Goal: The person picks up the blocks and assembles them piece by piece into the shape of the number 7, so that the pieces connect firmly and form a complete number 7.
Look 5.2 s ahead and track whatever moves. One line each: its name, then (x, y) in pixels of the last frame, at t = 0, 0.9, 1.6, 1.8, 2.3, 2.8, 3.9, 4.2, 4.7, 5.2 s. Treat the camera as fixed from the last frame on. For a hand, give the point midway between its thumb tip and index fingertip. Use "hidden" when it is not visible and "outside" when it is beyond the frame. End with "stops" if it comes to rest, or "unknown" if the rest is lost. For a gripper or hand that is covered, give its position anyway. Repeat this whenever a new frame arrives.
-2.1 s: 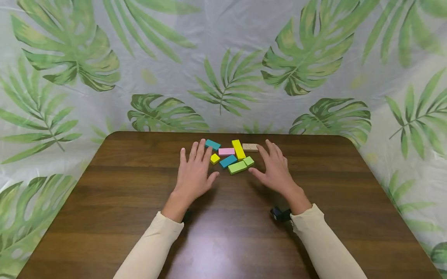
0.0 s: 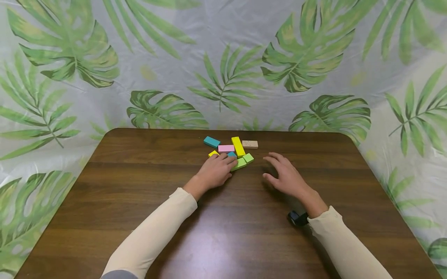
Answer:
lime green rectangular block: (238, 164) (233, 170) (223, 179) (220, 183) (215, 197) (216, 199) (216, 197) (216, 196) stops
left hand: (237, 168) (234, 172) (223, 182) (220, 188) (216, 200) (216, 206) (217, 203) (216, 198) stops

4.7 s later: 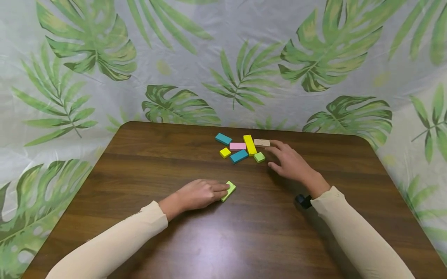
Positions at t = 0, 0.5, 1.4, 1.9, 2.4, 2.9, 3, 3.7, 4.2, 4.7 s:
lime green rectangular block: (228, 191) (227, 190) (227, 190) (227, 196) (227, 201) stops
teal rectangular block: (240, 156) (240, 156) (240, 156) (240, 156) (239, 156) (238, 156) (238, 157) (243, 157) (247, 160) (251, 165)
left hand: (227, 194) (227, 194) (228, 193) (227, 200) (227, 205) stops
right hand: (269, 156) (262, 156) (248, 155) (244, 155) (244, 157) (244, 155) (245, 156) (246, 157) (251, 159) (254, 163)

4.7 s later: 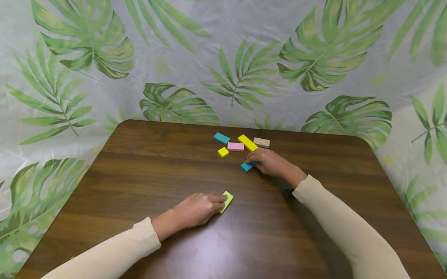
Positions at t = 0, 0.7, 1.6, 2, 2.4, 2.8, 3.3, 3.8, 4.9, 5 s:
teal rectangular block: (249, 165) (254, 169) (254, 171) (251, 174) (247, 177) (245, 179) (241, 182) (238, 186) stops
right hand: (252, 163) (256, 169) (256, 170) (253, 172) (249, 174) (247, 176) (243, 180) (241, 183) stops

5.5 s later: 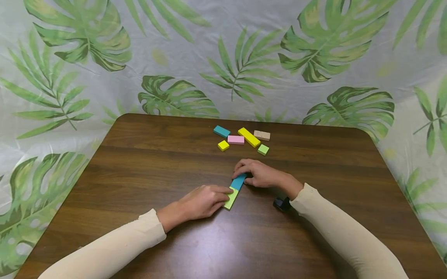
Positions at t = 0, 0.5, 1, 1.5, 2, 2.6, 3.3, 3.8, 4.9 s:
left hand: (231, 201) (231, 193) (237, 190) (238, 191) (238, 191) (238, 191) (237, 192) (237, 194) (237, 196)
right hand: (240, 179) (250, 172) (257, 171) (259, 170) (257, 171) (258, 170) (262, 169) (272, 144) (253, 135)

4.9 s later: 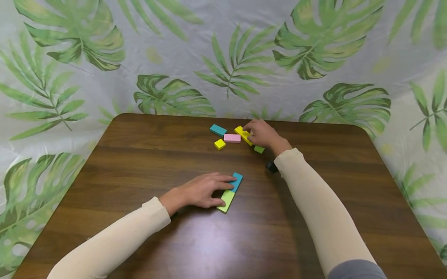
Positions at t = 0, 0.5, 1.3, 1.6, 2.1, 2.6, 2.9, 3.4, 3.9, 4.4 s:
pink rectangular block: (232, 138) (232, 138) (237, 145) (242, 153) (246, 157) (251, 158) (251, 158) (257, 158) (248, 160) (248, 160)
right hand: (249, 133) (237, 139) (243, 147) (246, 154) (246, 161) (253, 156) (256, 157) (261, 156) (253, 160) (251, 160)

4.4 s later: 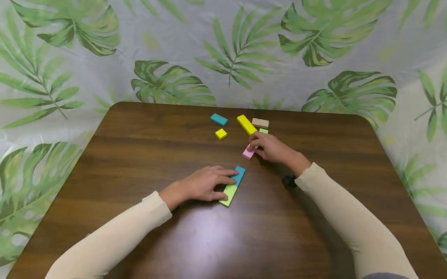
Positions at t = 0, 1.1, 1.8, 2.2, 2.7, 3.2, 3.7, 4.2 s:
pink rectangular block: (250, 151) (250, 152) (246, 161) (245, 161) (246, 162) (244, 163) stops
right hand: (253, 151) (254, 152) (249, 161) (248, 161) stops

